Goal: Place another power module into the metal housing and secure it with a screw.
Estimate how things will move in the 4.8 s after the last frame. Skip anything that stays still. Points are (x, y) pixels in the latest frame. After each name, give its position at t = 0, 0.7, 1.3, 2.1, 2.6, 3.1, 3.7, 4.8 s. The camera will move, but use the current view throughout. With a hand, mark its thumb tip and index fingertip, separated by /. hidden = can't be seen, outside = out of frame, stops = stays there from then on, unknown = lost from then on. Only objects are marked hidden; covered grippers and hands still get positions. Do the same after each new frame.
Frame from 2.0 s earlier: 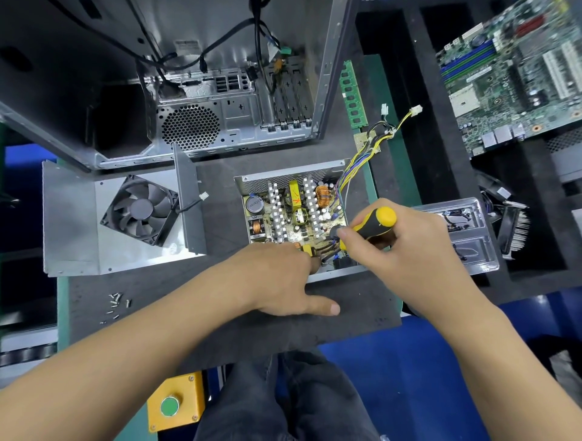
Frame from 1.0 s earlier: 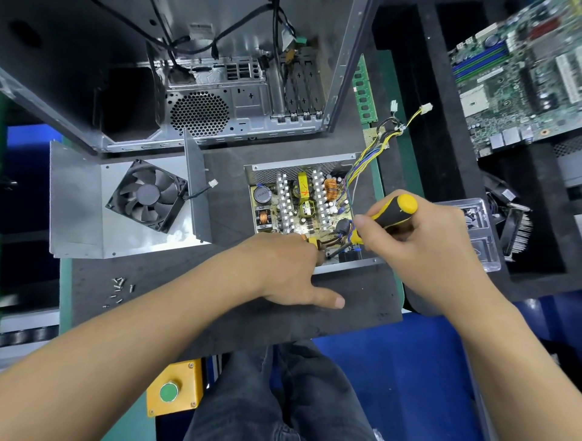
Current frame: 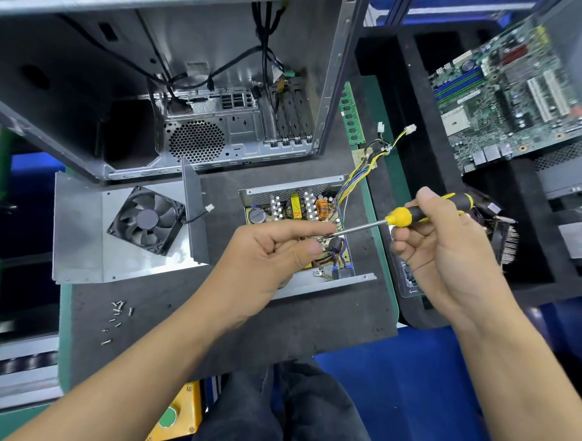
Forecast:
yellow and black screwdriver: (407, 216) (411, 212) (401, 220) (403, 221) (379, 234) (361, 236) (356, 242) (379, 251)
small silver screw: (326, 236) (316, 237) (313, 239) hidden hidden hidden hidden hidden
left hand: (319, 245)/(337, 227) (316, 242)/(325, 229) (311, 240)/(317, 225) (337, 315)/(313, 272) (338, 306)/(319, 271) (331, 306)/(321, 268) stops
right hand: (416, 188)/(403, 211) (425, 186)/(409, 206) (417, 192)/(393, 218) (403, 195)/(400, 218) (361, 223)/(373, 236) (337, 238)/(358, 244) (331, 243)/(354, 247) (379, 241)/(390, 238)

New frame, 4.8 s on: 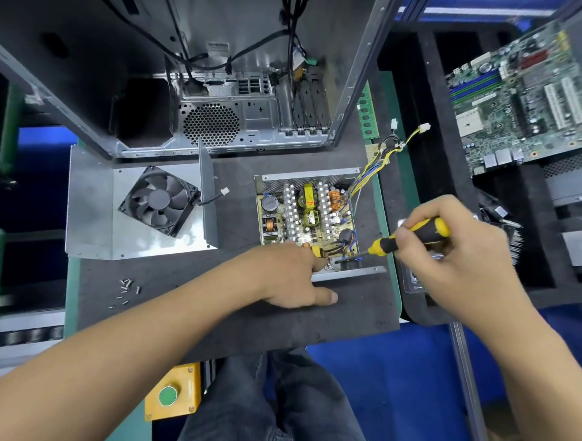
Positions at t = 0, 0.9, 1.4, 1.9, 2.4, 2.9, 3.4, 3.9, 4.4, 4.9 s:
yellow and black screwdriver: (393, 244) (394, 220) (353, 247) (343, 278) (345, 288) (429, 187) (434, 167) (357, 205) (385, 185) (372, 170)
power supply board in metal housing: (309, 222) (309, 222) (309, 225) (309, 227) (311, 230) (315, 232) stops
small silver screw: hidden hidden hidden hidden hidden hidden hidden (275, 174) (267, 175) (258, 172)
left hand: (339, 294)/(328, 259) (341, 298)/(339, 252) (325, 290)/(321, 280) (314, 301)/(305, 281) (316, 317)/(311, 276) (338, 236)/(338, 219) (326, 220)/(346, 208) (271, 176)/(293, 176) (260, 176)/(273, 168) (245, 181)/(257, 171)
right hand: (393, 234)/(405, 232) (400, 227)/(381, 245) (355, 264)/(365, 259) (353, 258)/(347, 263) (339, 270)/(341, 271) (350, 238)/(393, 243) (338, 217)/(389, 230) (367, 218)/(367, 210) (409, 165)/(395, 186) (402, 141)/(391, 183)

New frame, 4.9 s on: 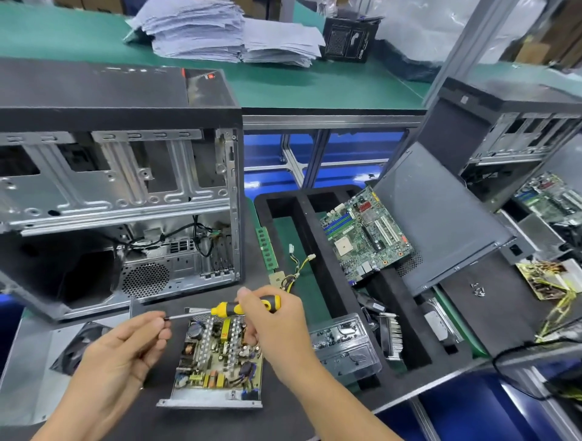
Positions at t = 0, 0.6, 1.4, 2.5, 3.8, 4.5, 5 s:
yellow and black screwdriver: (226, 310) (243, 305) (245, 319) (245, 320) (252, 314) (284, 345) (266, 366)
small silver screw: (167, 318) (189, 323) (198, 336) (195, 346) (193, 345) hidden hidden
left hand: (159, 326)/(164, 319) (182, 331)/(187, 319) (192, 338)/(196, 331) (189, 350)/(191, 329) (204, 363)/(195, 334) (224, 416)/(221, 395) (218, 415)/(234, 392)
right hand: (239, 292)/(241, 315) (241, 288)/(244, 307) (243, 304)/(243, 317) (236, 306)/(241, 315) (244, 304)/(249, 311) (261, 343)/(278, 346) (240, 368)/(259, 365)

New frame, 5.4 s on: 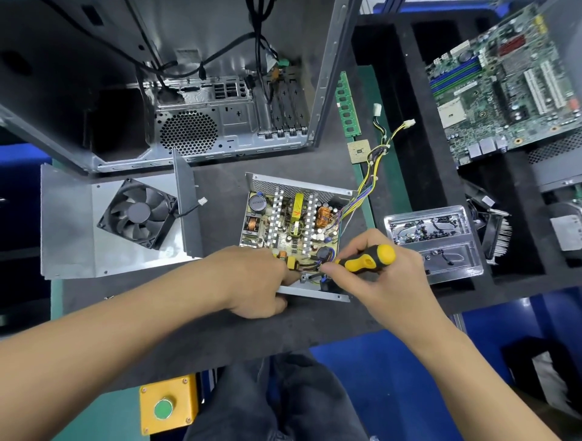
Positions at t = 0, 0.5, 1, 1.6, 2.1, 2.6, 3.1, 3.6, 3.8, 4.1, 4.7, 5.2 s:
yellow and black screwdriver: (357, 263) (353, 262) (350, 262) (338, 265) (335, 275) (314, 274) (314, 272) (326, 272) (337, 261) (348, 255) (338, 257) (340, 261)
left hand: (288, 299)/(289, 286) (289, 297)/(295, 283) (290, 296)/(295, 280) (291, 296)/(300, 278) (290, 296)/(297, 275) (290, 293)/(296, 278) (292, 288)/(296, 283) (304, 291)/(304, 285) (310, 290)/(309, 284) (328, 286)/(322, 271) (231, 263)/(245, 244) (223, 245)/(238, 260)
right hand: (325, 266)/(345, 261) (321, 267)/(340, 261) (318, 267)/(339, 260) (311, 278)/(331, 255) (318, 279)/(326, 258) (316, 248)/(338, 258) (315, 271)/(332, 258) (319, 253)/(326, 244) (329, 255)/(333, 240) (341, 258)/(344, 239) (327, 263)/(347, 247) (356, 250)/(345, 250)

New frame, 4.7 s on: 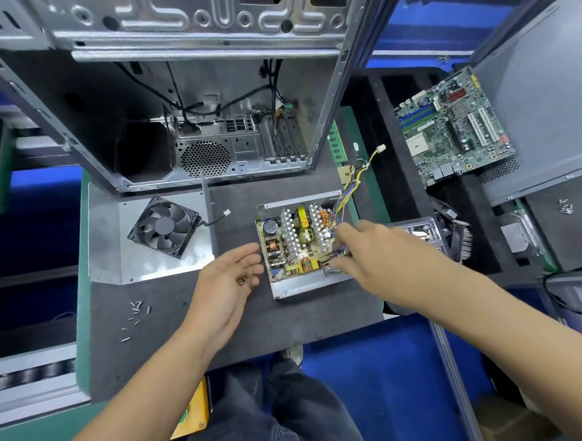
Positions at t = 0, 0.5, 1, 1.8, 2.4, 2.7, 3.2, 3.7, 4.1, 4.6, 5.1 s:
yellow and black screwdriver: (340, 254) (342, 258) (351, 251) (354, 258) (331, 251) (318, 265) (317, 268) (309, 248) (310, 249) (301, 264) (297, 266)
small silver screw: (241, 280) hidden hidden hidden hidden (257, 269) (259, 272) (257, 271) (259, 272) hidden hidden
left hand: (246, 267)/(260, 248) (240, 251)/(252, 264) (247, 267)/(250, 266) (252, 272)/(253, 267) (254, 279)/(260, 268) (251, 277)/(255, 266) (253, 278)/(258, 268) (253, 277)/(257, 267) (257, 285)/(260, 268) (265, 289)/(264, 280) (273, 290)/(270, 267)
right hand: (331, 258)/(346, 246) (354, 247)/(345, 249) (347, 247)/(348, 240) (367, 259)/(357, 249) (346, 234)/(351, 256) (332, 247)/(336, 270) (325, 246)/(333, 274) (324, 236)/(325, 236) (324, 232)/(325, 241) (293, 267)/(299, 261) (288, 271)/(294, 264)

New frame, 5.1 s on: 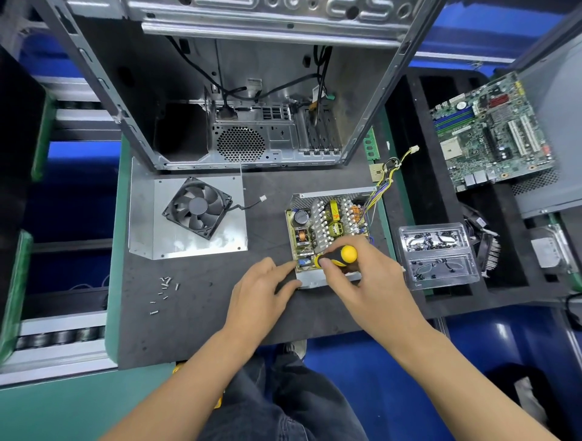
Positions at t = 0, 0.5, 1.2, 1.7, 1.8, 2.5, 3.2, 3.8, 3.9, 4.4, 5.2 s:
yellow and black screwdriver: (332, 257) (327, 260) (312, 256) (312, 259) (311, 259) (307, 259) (311, 259) (317, 256) (319, 256) (324, 254) (327, 251)
left hand: (298, 280)/(297, 257) (299, 281)/(298, 258) (254, 265)/(266, 253) (255, 255)/(262, 263) (255, 255)/(263, 263) (258, 263)/(262, 259) (259, 265)/(262, 260) (260, 265)/(263, 260) (260, 266)/(262, 260) (256, 269)/(260, 261) (262, 261)/(265, 251)
right hand: (322, 261)/(329, 255) (311, 267)/(324, 257) (329, 252)/(311, 237) (315, 252)/(306, 236) (325, 255)/(307, 234) (328, 254)/(307, 237) (320, 256)/(311, 233) (308, 272)/(330, 263) (293, 258)/(316, 237) (342, 239)/(346, 251) (348, 238)/(346, 249)

